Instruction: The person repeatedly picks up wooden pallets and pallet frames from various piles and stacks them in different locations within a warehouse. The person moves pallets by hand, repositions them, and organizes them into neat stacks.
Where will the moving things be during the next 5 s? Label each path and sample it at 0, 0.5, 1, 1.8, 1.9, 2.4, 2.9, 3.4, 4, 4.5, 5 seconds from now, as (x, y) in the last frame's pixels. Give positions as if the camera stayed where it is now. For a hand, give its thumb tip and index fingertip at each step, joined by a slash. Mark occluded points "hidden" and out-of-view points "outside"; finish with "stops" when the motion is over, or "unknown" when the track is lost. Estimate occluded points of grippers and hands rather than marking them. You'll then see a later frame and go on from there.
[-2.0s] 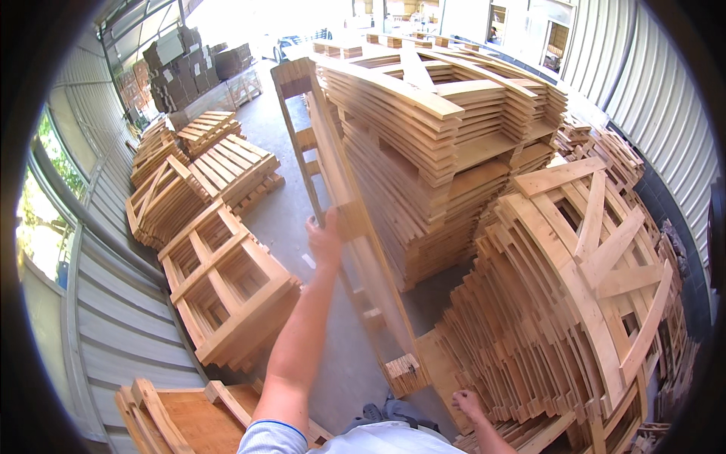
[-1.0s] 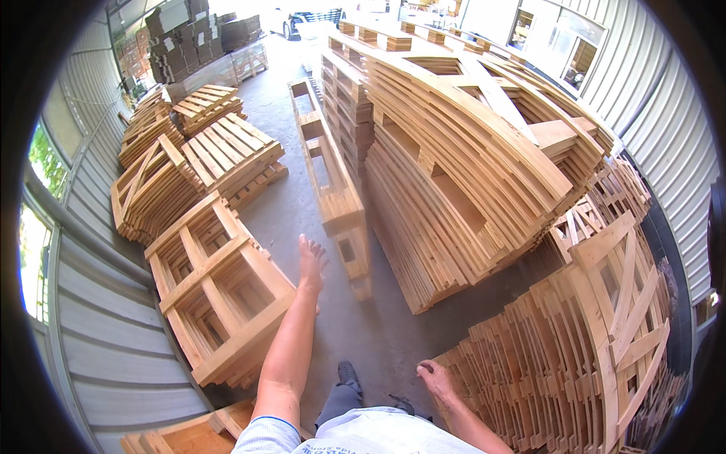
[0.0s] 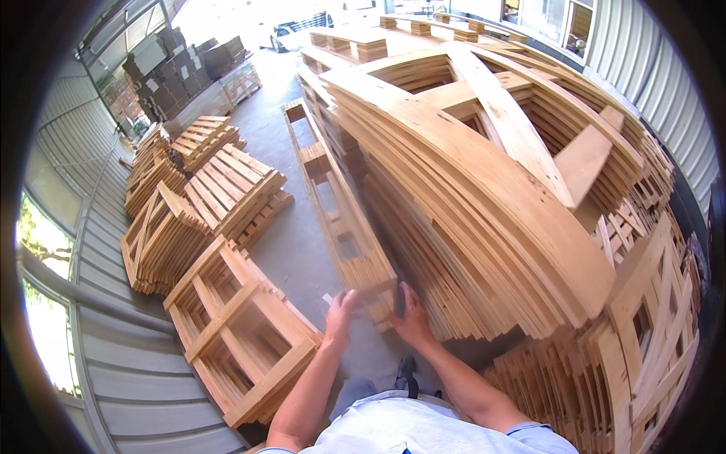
plywood-topped wooden pallet: (338, 210) (342, 214) (339, 190) (336, 177) (338, 177) (325, 148) (315, 139) (289, 112) (289, 112) (289, 112) (291, 100)
left hand: (352, 292)/(353, 289) (369, 310)/(343, 290) (317, 237)/(293, 222) (332, 228)/(317, 215) (331, 223)/(317, 209) (301, 162)/(293, 160) (259, 117)/(259, 123) (283, 222)/(283, 233) (274, 188)/(275, 195) (282, 139)/(282, 145) (297, 125)/(290, 126)
right hand: (392, 313)/(406, 287) (382, 290)/(386, 273) (346, 232)/(350, 216) (287, 110)/(291, 102) (281, 101)/(287, 96) (256, 68)/(265, 61) (292, 173)/(294, 171) (309, 178)/(311, 179) (301, 143)/(306, 144) (308, 127)/(313, 126) (309, 118)/(317, 114)

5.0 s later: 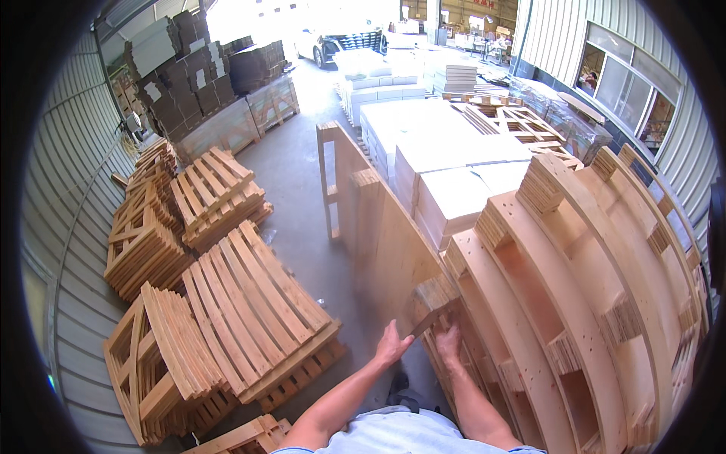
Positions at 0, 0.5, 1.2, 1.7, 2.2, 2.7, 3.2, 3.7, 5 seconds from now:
plywood-topped wooden pallet: (383, 233) (379, 226) (349, 238) (346, 194) (330, 187) (326, 158) (308, 151) (300, 136) (295, 130)
left hand: (413, 338)/(392, 320) (422, 333)/(400, 310) (385, 353)/(374, 330) (355, 268)/(334, 243) (340, 265)/(321, 252) (326, 197)/(315, 195) (299, 130)/(299, 143) (271, 138)/(276, 150) (262, 138)/(264, 144)
right hand: (436, 324)/(448, 314) (432, 324)/(445, 313) (396, 332)/(405, 309) (366, 227)/(375, 211) (313, 113)/(325, 117) (313, 67)/(322, 73) (334, 199)/(342, 191) (315, 147)/(319, 144) (288, 148)/(291, 131)

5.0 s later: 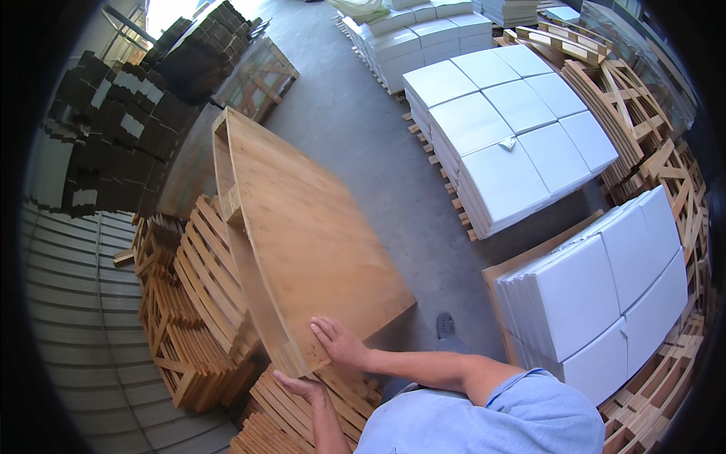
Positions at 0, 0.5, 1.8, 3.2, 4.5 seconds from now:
plywood-topped wooden pallet: (309, 238) (284, 209) (231, 111) (270, 61) (297, 85)
left hand: (272, 373)/(279, 354) (221, 331)/(229, 321) (252, 165)/(236, 159) (225, 126)/(227, 133) (280, 158)/(280, 153)
right hand: (327, 353)/(314, 323) (293, 326)/(280, 280) (188, 63)/(209, 43) (279, 97)/(291, 92) (297, 135)/(304, 129)

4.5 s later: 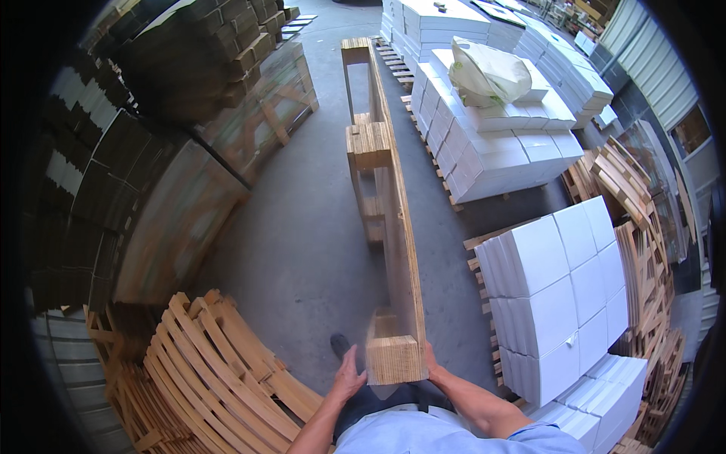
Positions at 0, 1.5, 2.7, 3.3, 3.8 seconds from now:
plywood-topped wooden pallet: (386, 216) (356, 86) (365, 22) (360, 15) (362, 8)
left hand: (364, 365)/(356, 348) (335, 185)/(329, 176) (333, 18)/(333, 29) (317, 56)/(325, 70) (356, 29)/(357, 43)
right hand: (403, 346)/(405, 326) (349, 12)/(369, 5) (365, 84)/(372, 87) (368, 34)/(373, 42) (376, 27)/(380, 35)

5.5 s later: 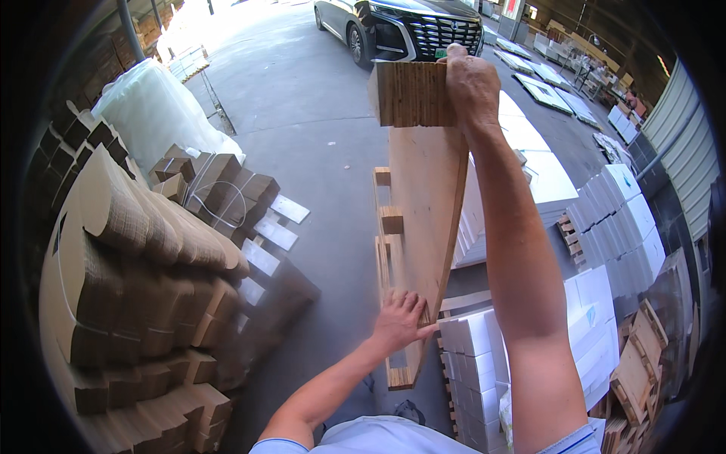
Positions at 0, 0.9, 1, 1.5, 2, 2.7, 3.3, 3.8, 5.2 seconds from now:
plywood-topped wooden pallet: (420, 221) (407, 162) (402, 151) (392, 131) (366, 115) (325, 109) (325, 103) (316, 100) (300, 108)
left hand: (430, 320)/(417, 297) (431, 155)/(412, 162) (424, 139)/(408, 147) (397, 94)/(382, 108) (355, 76)/(347, 91) (353, 149)/(345, 156) (382, 152)/(353, 140) (358, 159)/(333, 144) (324, 153)/(323, 155)
right hand: (449, 44)/(440, 67) (434, 303)/(444, 288) (429, 298)/(437, 285) (434, 235)/(435, 227) (423, 173)/(424, 173) (361, 124)/(368, 128) (367, 122)/(374, 127) (349, 127)/(356, 133) (326, 129)/(320, 124)

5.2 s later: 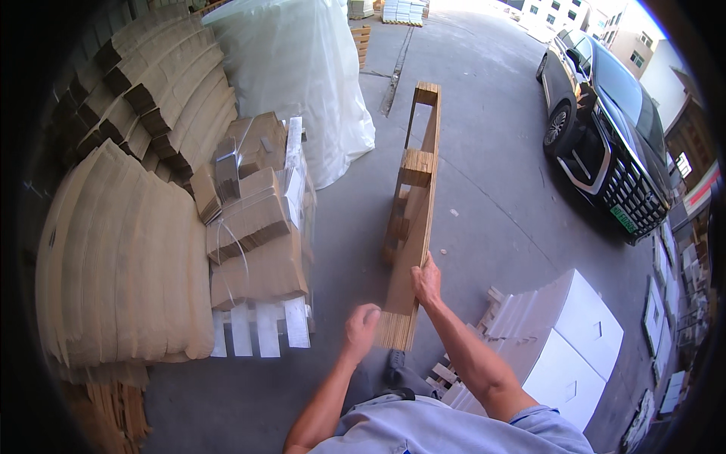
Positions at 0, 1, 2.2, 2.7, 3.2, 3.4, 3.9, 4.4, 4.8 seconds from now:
plywood-topped wooden pallet: (413, 216) (382, 194) (369, 207) (371, 213) (369, 212) (366, 210) (363, 216) (365, 225) (369, 225)
left hand: (375, 311)/(376, 307) (336, 283)/(343, 283) (325, 316)/(305, 298) (315, 311)/(303, 296) (314, 296)/(305, 300) (316, 296)/(307, 302) (312, 298)/(303, 303) (315, 306)/(308, 313) (314, 306)/(309, 312)
right hand: (417, 268)/(420, 251) (382, 241)/(388, 229) (319, 253)/(331, 249) (351, 291)/(359, 287) (302, 257)/(319, 243) (302, 259)/(319, 242) (304, 260)/(318, 243) (306, 275)/(318, 258) (416, 345)/(419, 346)

